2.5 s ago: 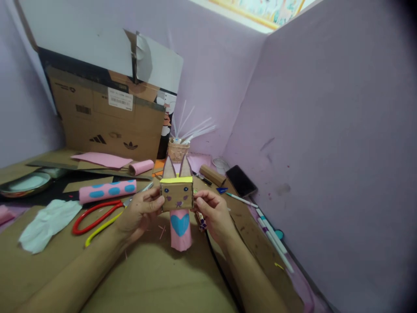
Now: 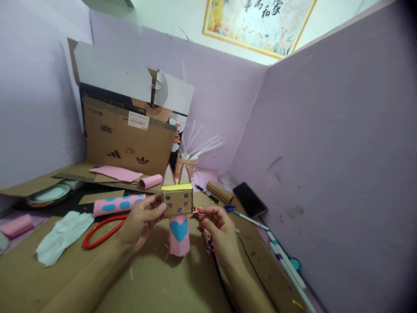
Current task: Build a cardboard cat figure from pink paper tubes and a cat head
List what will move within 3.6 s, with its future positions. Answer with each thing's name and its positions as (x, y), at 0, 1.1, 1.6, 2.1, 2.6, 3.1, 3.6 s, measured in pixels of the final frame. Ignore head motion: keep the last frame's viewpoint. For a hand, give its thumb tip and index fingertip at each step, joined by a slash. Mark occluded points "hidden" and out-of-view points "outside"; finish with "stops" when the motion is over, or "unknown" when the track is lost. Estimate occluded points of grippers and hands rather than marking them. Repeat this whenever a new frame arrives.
cardboard cat figure with pink tube body: (178, 213) (177, 206) (178, 211) (179, 216) (181, 222) (185, 224) (185, 228)

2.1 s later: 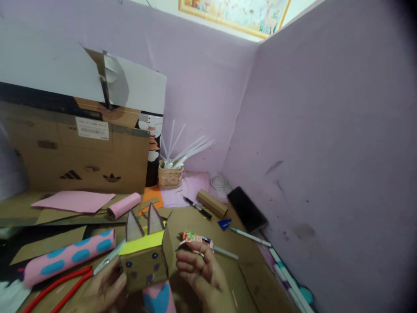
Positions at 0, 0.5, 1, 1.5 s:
cardboard cat figure with pink tube body: (149, 287) (152, 296) (158, 302) (159, 307)
right hand: (186, 275)/(191, 249) (181, 271)/(186, 249) (182, 292)/(186, 256) (182, 293)/(185, 254)

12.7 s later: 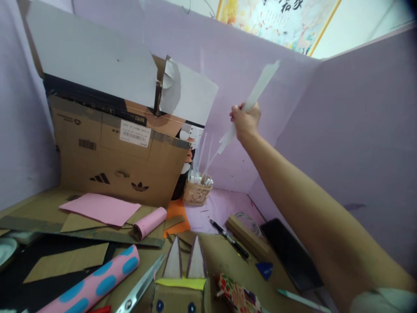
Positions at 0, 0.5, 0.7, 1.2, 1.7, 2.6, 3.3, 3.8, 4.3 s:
bunch of white glue sticks: hidden (206, 157) (210, 161) (221, 175) stops

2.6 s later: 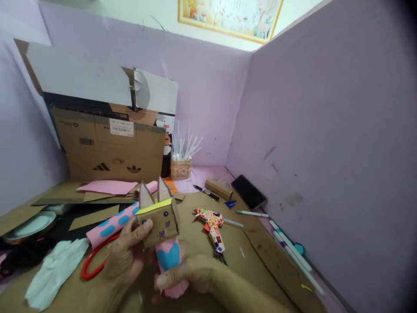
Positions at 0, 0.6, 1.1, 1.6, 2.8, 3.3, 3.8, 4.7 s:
cardboard cat figure with pink tube body: (163, 238) (163, 242) (165, 244) (170, 214) (184, 206) (177, 207) (171, 204) (185, 226)
right hand: (157, 290)/(152, 271) (163, 307)/(154, 282) (165, 309)/(157, 281) (178, 243)/(180, 227) (183, 216)/(179, 219) (174, 232)/(175, 219) unknown

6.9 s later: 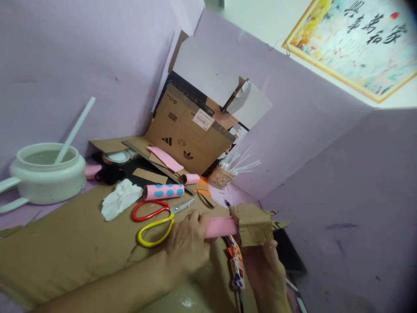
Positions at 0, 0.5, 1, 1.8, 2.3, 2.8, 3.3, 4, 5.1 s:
cardboard cat figure with pink tube body: (241, 226) (240, 233) (234, 231) (223, 219) (221, 218) (196, 184) (208, 198) (208, 201) (219, 209)
black smartphone: (290, 254) (290, 254) (290, 254) (282, 244) (287, 236) (227, 255) (237, 277) (279, 247) (276, 250)
left hand: (206, 236)/(208, 227) (218, 224)/(216, 230) (222, 255)/(222, 244) (223, 240)/(218, 238) (225, 238)/(223, 231) (201, 187)/(204, 178) (209, 200)/(221, 201) (213, 213)/(214, 207) (228, 229)/(227, 228)
right hand: (271, 235)/(260, 213) (252, 234)/(255, 214) (253, 233)/(242, 211) (295, 255)/(290, 254) (302, 253)/(302, 246) (253, 285)/(240, 269) (249, 259)/(211, 255) (291, 242)/(261, 230) (288, 246)/(262, 231)

